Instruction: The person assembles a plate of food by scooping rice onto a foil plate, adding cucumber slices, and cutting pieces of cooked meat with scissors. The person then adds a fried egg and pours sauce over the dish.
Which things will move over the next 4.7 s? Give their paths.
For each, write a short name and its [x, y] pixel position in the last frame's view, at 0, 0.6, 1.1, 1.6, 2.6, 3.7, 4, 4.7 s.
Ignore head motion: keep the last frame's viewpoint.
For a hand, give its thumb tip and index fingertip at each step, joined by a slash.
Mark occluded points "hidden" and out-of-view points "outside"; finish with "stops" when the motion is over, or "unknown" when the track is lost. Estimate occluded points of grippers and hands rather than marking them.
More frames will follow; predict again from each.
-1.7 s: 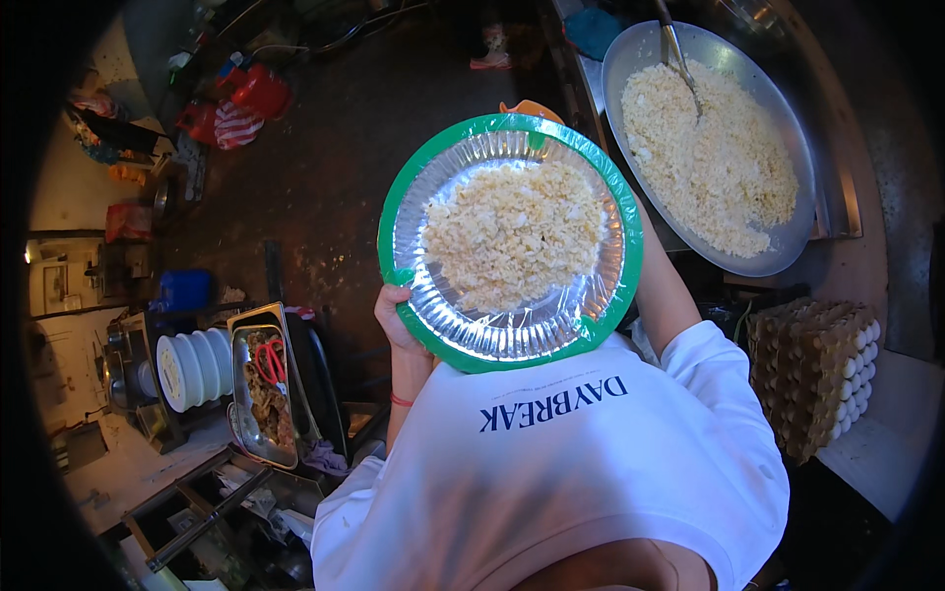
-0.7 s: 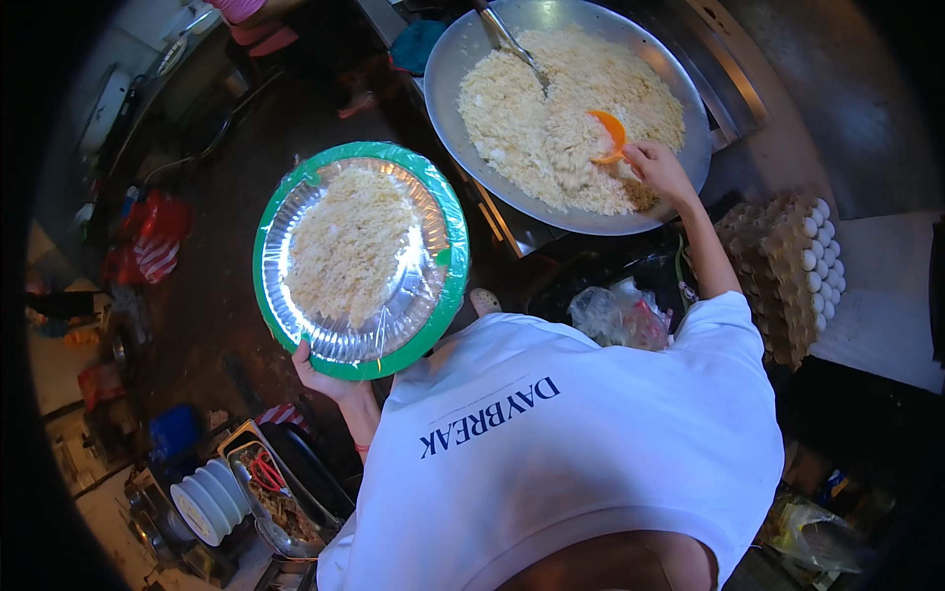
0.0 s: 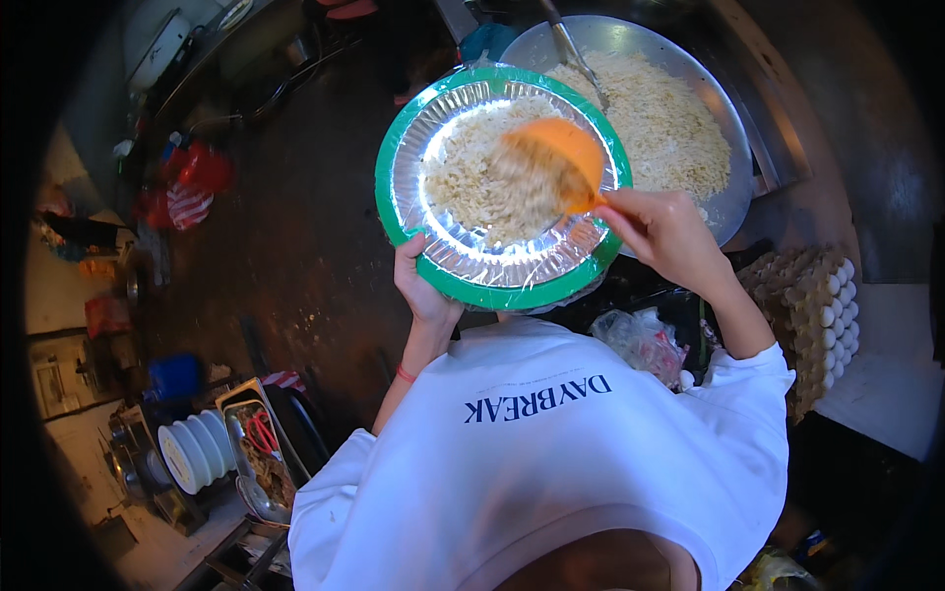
green-rimmed foil plate: [503, 188] [515, 202] [495, 206] [485, 196] [413, 295] [359, 371] [358, 369] [341, 385]
orange plastic scoop: [558, 161] [528, 149] [574, 205] [715, 166] hidden hidden hidden hidden
small green lime: hidden hidden hidden hidden hidden hidden [238, 298] [317, 349]
left hand: [414, 236]/[439, 206] [421, 265]/[443, 233] [416, 272]/[436, 235] [422, 299]/[433, 261] [485, 366]/[461, 356] [413, 427]/[407, 424] [405, 422]/[407, 427] unknown
right hand: [607, 215]/[610, 212] [608, 219]/[608, 206] [633, 274]/[640, 267] [735, 154]/[745, 148] [339, 116]/[348, 124] [261, 288]/[251, 296] [251, 298]/[241, 296] [246, 307]/[240, 301]

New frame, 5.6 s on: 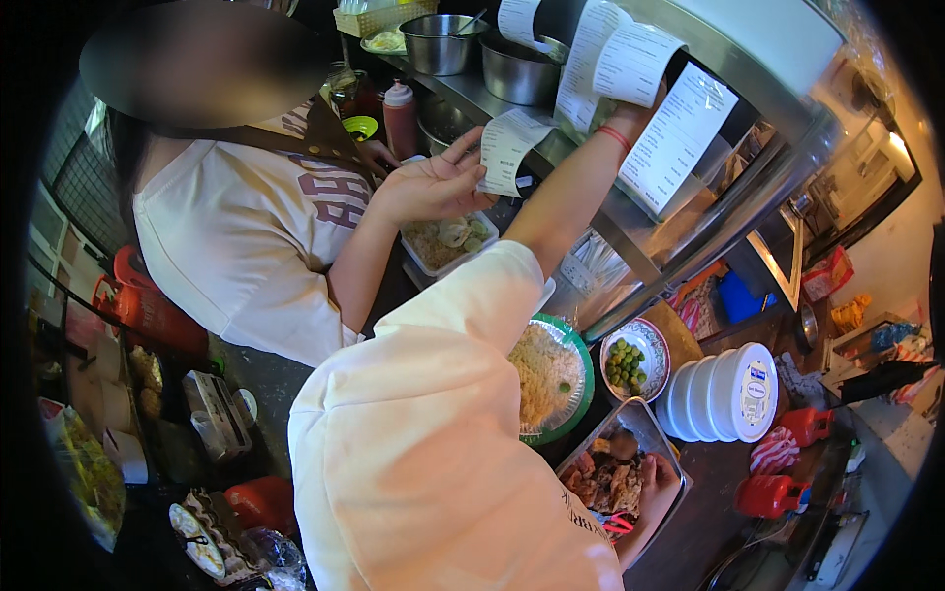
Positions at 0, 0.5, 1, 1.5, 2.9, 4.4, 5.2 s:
cucumber slices: hidden hidden [612, 252] [566, 352] [557, 349] stops
left hand: [652, 105]/[648, 94] [653, 102]/[649, 87] [583, 251]/[585, 244] [545, 346]/[548, 337] [542, 339]/[546, 334] [567, 393]/[563, 401] [610, 444]/[600, 448]
right hand: [652, 458]/[648, 460] [649, 462]/[644, 464] [615, 416]/[620, 405] [575, 364]/[578, 356] [565, 357]/[567, 354] [629, 551]/[632, 549] [604, 505]/[614, 501]

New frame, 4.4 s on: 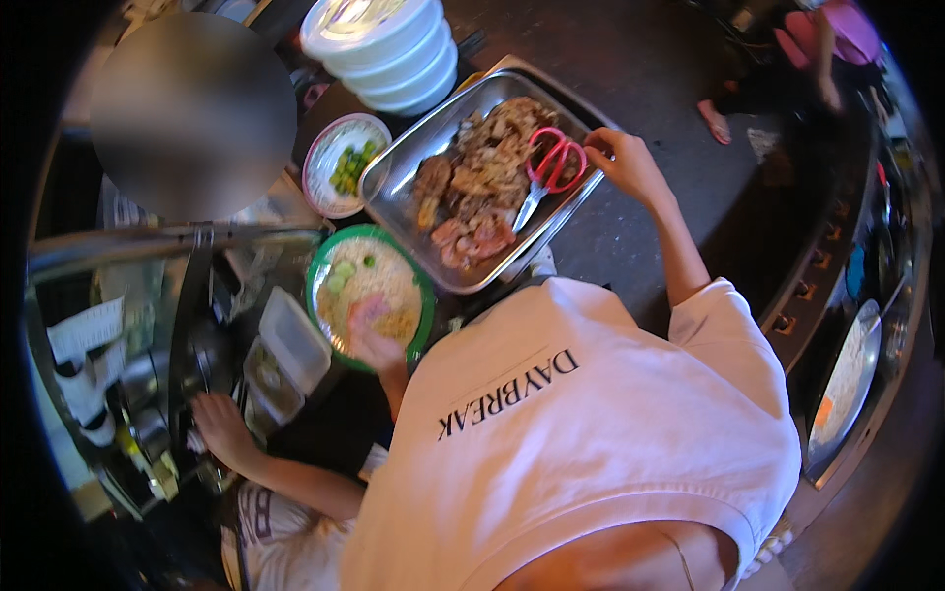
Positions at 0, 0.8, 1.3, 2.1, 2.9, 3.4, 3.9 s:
red-handled scissors: [546, 171] [516, 172] [542, 167] [547, 146] [479, 266] [409, 399] [407, 422]
left hand: [325, 332]/[352, 308] [390, 245]/[408, 242] [395, 298]/[401, 289] [420, 319]/[425, 327] [412, 401]/[412, 401] [445, 519]/[447, 518] [460, 526]/[463, 526]
right hand: [584, 155]/[582, 149] [522, 182]/[517, 169] [564, 169]/[557, 153] [564, 164]/[554, 152] [485, 272]/[488, 275] [407, 385]/[397, 398] [406, 421]/[391, 416]

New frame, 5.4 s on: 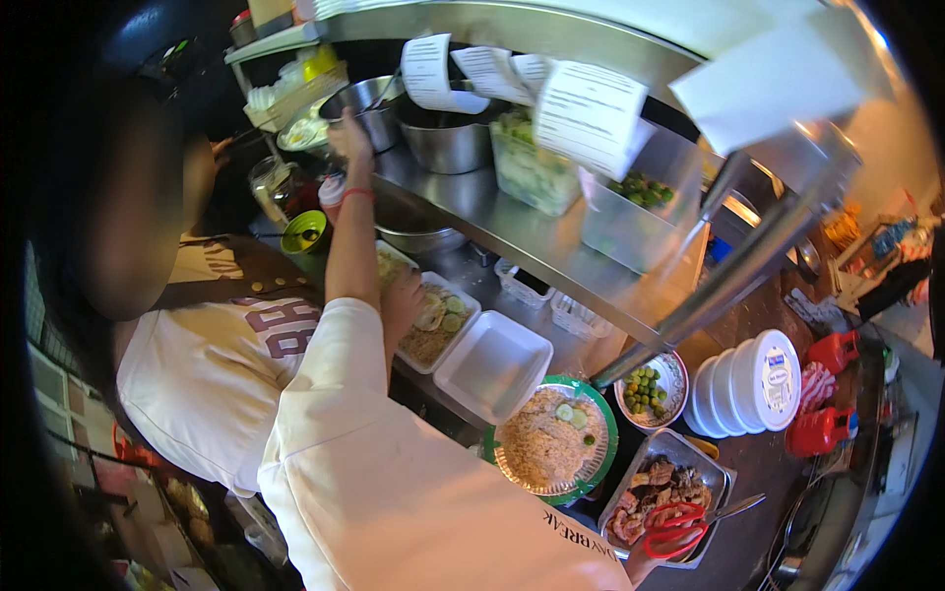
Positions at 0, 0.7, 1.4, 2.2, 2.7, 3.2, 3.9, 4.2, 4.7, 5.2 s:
red-handled scissors: [687, 526] [684, 481] [701, 546] outside [670, 582] [646, 561] [629, 549] [576, 546] [561, 518] [559, 511]
piece of fried meat: hidden hidden hidden [666, 481] [685, 469] [706, 477] [612, 500] [534, 500] [534, 467] [536, 461]
left hand: [348, 106]/[329, 129] [341, 117]/[345, 121] [547, 399]/[558, 397] [658, 515]/[678, 506] [692, 458]/[694, 450] [704, 474]/[710, 460] [590, 502]/[592, 488] [515, 499]/[516, 493] [517, 458]/[519, 454] [525, 458]/[524, 454]
right hand: [666, 521]/[699, 509] [665, 464]/[692, 455] [707, 544]/[695, 528] [683, 589]/[671, 581] [671, 580]/[659, 574] [673, 565]/[624, 558] [609, 574]/[630, 542] [572, 566]/[575, 556] [555, 527]/[551, 519] [562, 516]/[544, 520]

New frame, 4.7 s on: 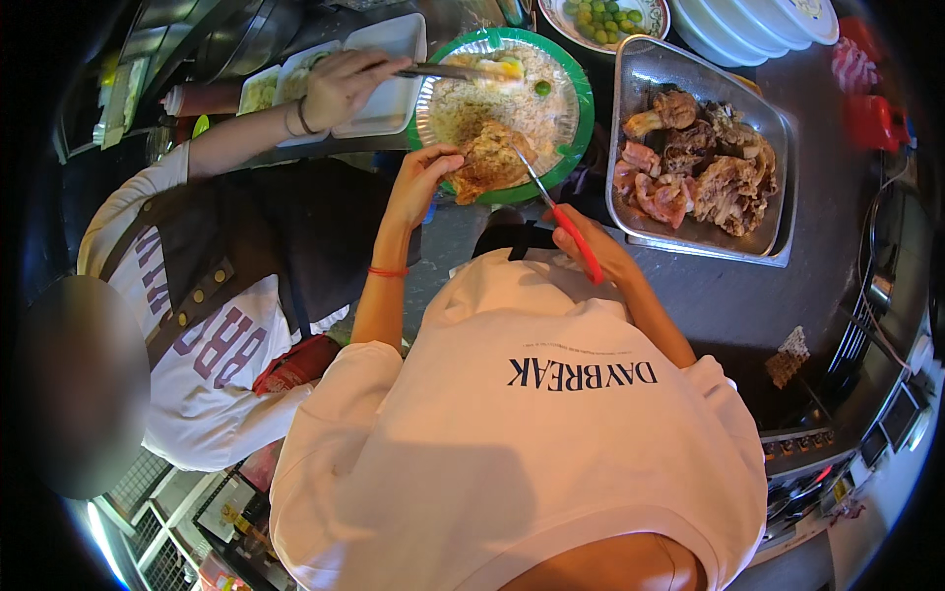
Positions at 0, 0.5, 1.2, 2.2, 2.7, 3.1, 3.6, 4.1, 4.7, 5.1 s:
red-handled scissors: [560, 217] [554, 208] [556, 207] [546, 199] [543, 187] [541, 183] [541, 184] [551, 205] stops
piece of fried meat: [489, 161] [486, 152] [486, 157] [487, 153] [486, 150] [483, 151] [486, 149] [471, 152] [483, 154] [487, 153]
left hand: [457, 160]/[461, 154] [466, 155]/[468, 150] [470, 194]/[448, 161] [447, 183]/[455, 151] [448, 174]/[461, 147] [448, 171]/[461, 144] [450, 175]/[457, 146] [439, 176]/[431, 150] [452, 188]/[450, 161] [454, 186]/[458, 159]
right hand: [547, 233]/[553, 223] [549, 214]/[548, 227] [555, 217]/[548, 221] [541, 204]/[538, 213] [539, 184]/[533, 208] [534, 176]/[533, 213] [528, 179]/[540, 218] [542, 212]/[541, 219] [537, 217]/[539, 226] [536, 213]/[546, 230]

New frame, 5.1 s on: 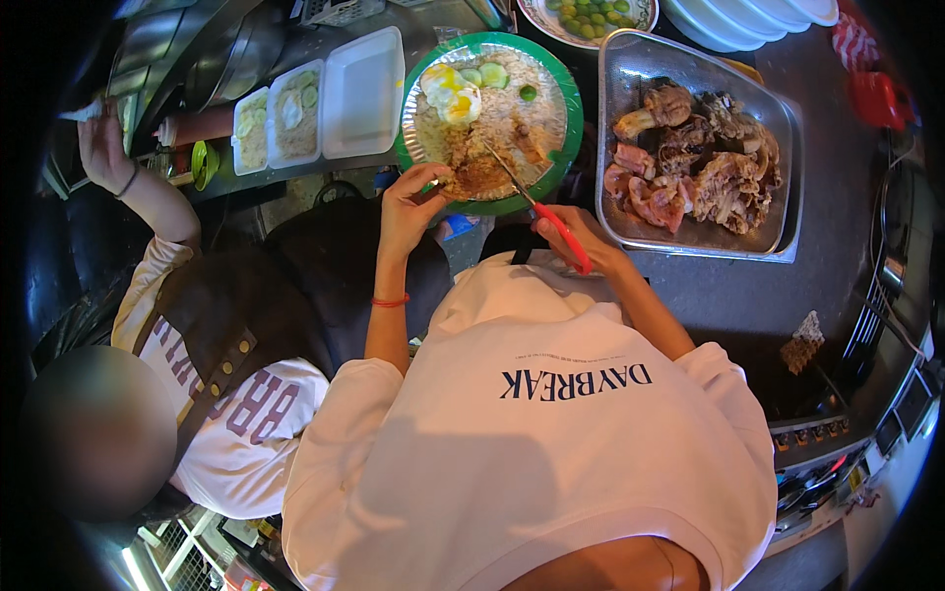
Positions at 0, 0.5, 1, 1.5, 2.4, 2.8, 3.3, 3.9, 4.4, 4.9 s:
red-handled scissors: [542, 213] [526, 194] [526, 188] [528, 190] [538, 241] [538, 229] [528, 213] [518, 193] [522, 193] [532, 192]
piece of fried meat: [478, 163] [476, 163] [477, 162] [480, 167] [466, 163] [477, 174] [475, 170] [472, 167] [470, 169] [452, 176]
left hand: [447, 197]/[450, 171] [446, 194]/[456, 166] [447, 186]/[460, 161] [452, 193]/[463, 169] [441, 193]/[427, 169] [452, 206]/[449, 180] [445, 197]/[457, 175] [441, 187]/[454, 168] [438, 186]/[452, 168] [429, 184]/[433, 162]
right hand: [528, 222]/[542, 236] [512, 200]/[521, 220] [509, 188]/[530, 227] [516, 188]/[531, 222] [526, 248]/[533, 245] [521, 245]/[534, 245] [512, 222]/[530, 232] [502, 195]/[524, 231] [507, 192]/[528, 223] [519, 194]/[531, 223]

